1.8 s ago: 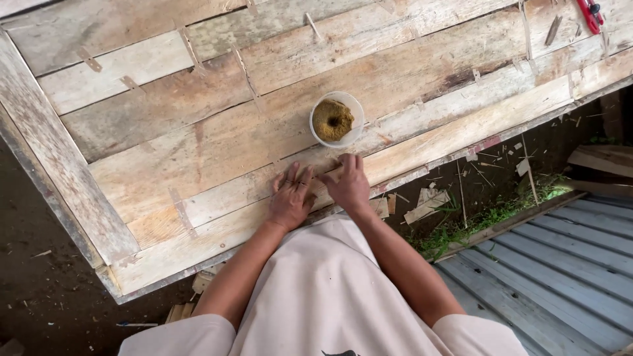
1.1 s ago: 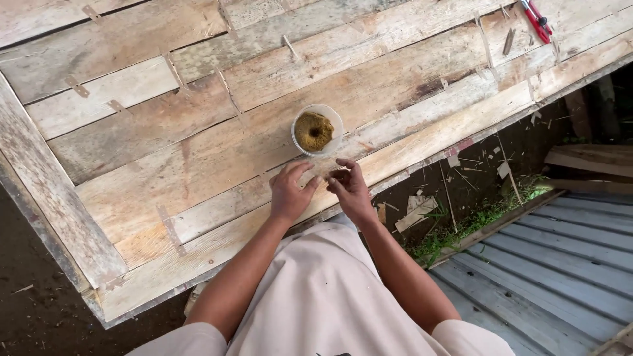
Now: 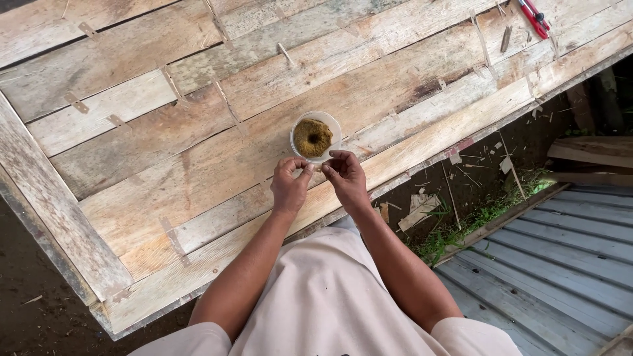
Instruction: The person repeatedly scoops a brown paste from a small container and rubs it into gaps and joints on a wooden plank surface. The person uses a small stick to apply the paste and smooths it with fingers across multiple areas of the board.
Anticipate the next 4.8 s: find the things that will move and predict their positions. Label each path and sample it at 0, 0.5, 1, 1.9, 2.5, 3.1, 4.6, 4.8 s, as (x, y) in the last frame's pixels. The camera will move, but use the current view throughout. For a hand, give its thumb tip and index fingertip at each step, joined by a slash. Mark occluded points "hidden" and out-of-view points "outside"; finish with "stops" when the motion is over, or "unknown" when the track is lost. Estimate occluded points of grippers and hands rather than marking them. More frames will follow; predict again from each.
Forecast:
small tan tape strip: (318, 168) (329, 145) (320, 143) (372, 148) (426, 144) (414, 135) (421, 131) (422, 134)
left hand: (312, 166)/(309, 168) (291, 150)/(279, 143) (320, 141)/(279, 119) (308, 132)/(306, 124) (408, 164)/(420, 144) (405, 150)/(418, 131) (416, 138)/(431, 123) (415, 139)/(428, 125)
right hand: (323, 167)/(333, 153) (327, 146)/(336, 140) (320, 142)/(329, 140) (386, 146)/(401, 145) (436, 139)/(449, 142) (431, 128)/(439, 128) (427, 124)/(446, 128) (435, 128)/(446, 131)

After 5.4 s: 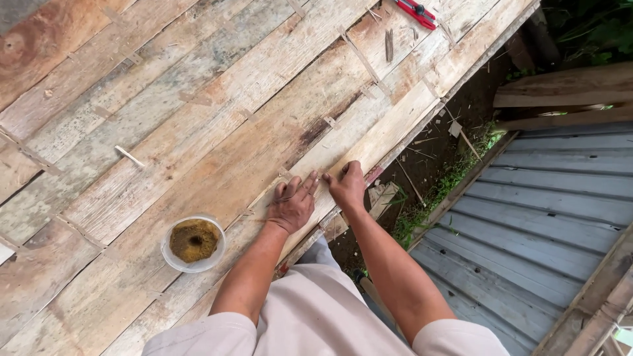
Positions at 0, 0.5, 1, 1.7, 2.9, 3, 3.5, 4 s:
short gray-brown strip: (389, 44) (389, 44) (389, 44) (389, 44) (389, 44) (387, 39) (387, 95) (386, 191)
left hand: (311, 196)/(318, 180) (312, 194)/(313, 175) (311, 194)/(312, 173) (311, 208)/(312, 188) (362, 163)/(354, 132) (361, 163)/(353, 134) (358, 178)/(351, 153) (348, 215)/(343, 203)
right hand: (322, 178)/(342, 174) (315, 177)/(341, 172) (327, 175)/(342, 172) (331, 171)/(342, 170) (373, 66)/(380, 47) (374, 64)/(381, 44) (390, 104)/(392, 100) (386, 195)/(390, 195)

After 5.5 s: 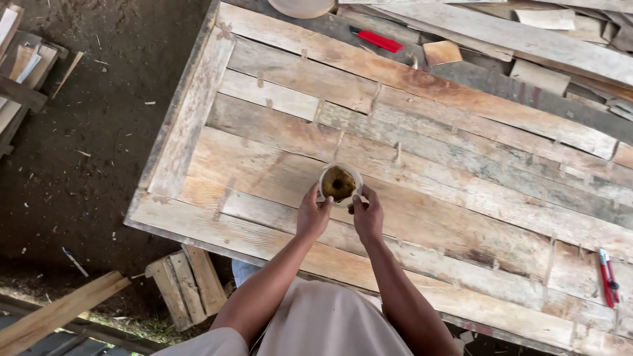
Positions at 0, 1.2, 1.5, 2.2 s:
clear plastic cup with brown contents: (339, 184) (283, 162) stops
short gray-brown strip: (362, 200) (296, 114) hidden hidden
left hand: (329, 197)/(318, 181) (247, 48)/(249, 43) outside outside
right hand: (357, 196)/(362, 187) (285, 98)/(295, 86) (260, 22)/(267, 6) (241, 2)/outside

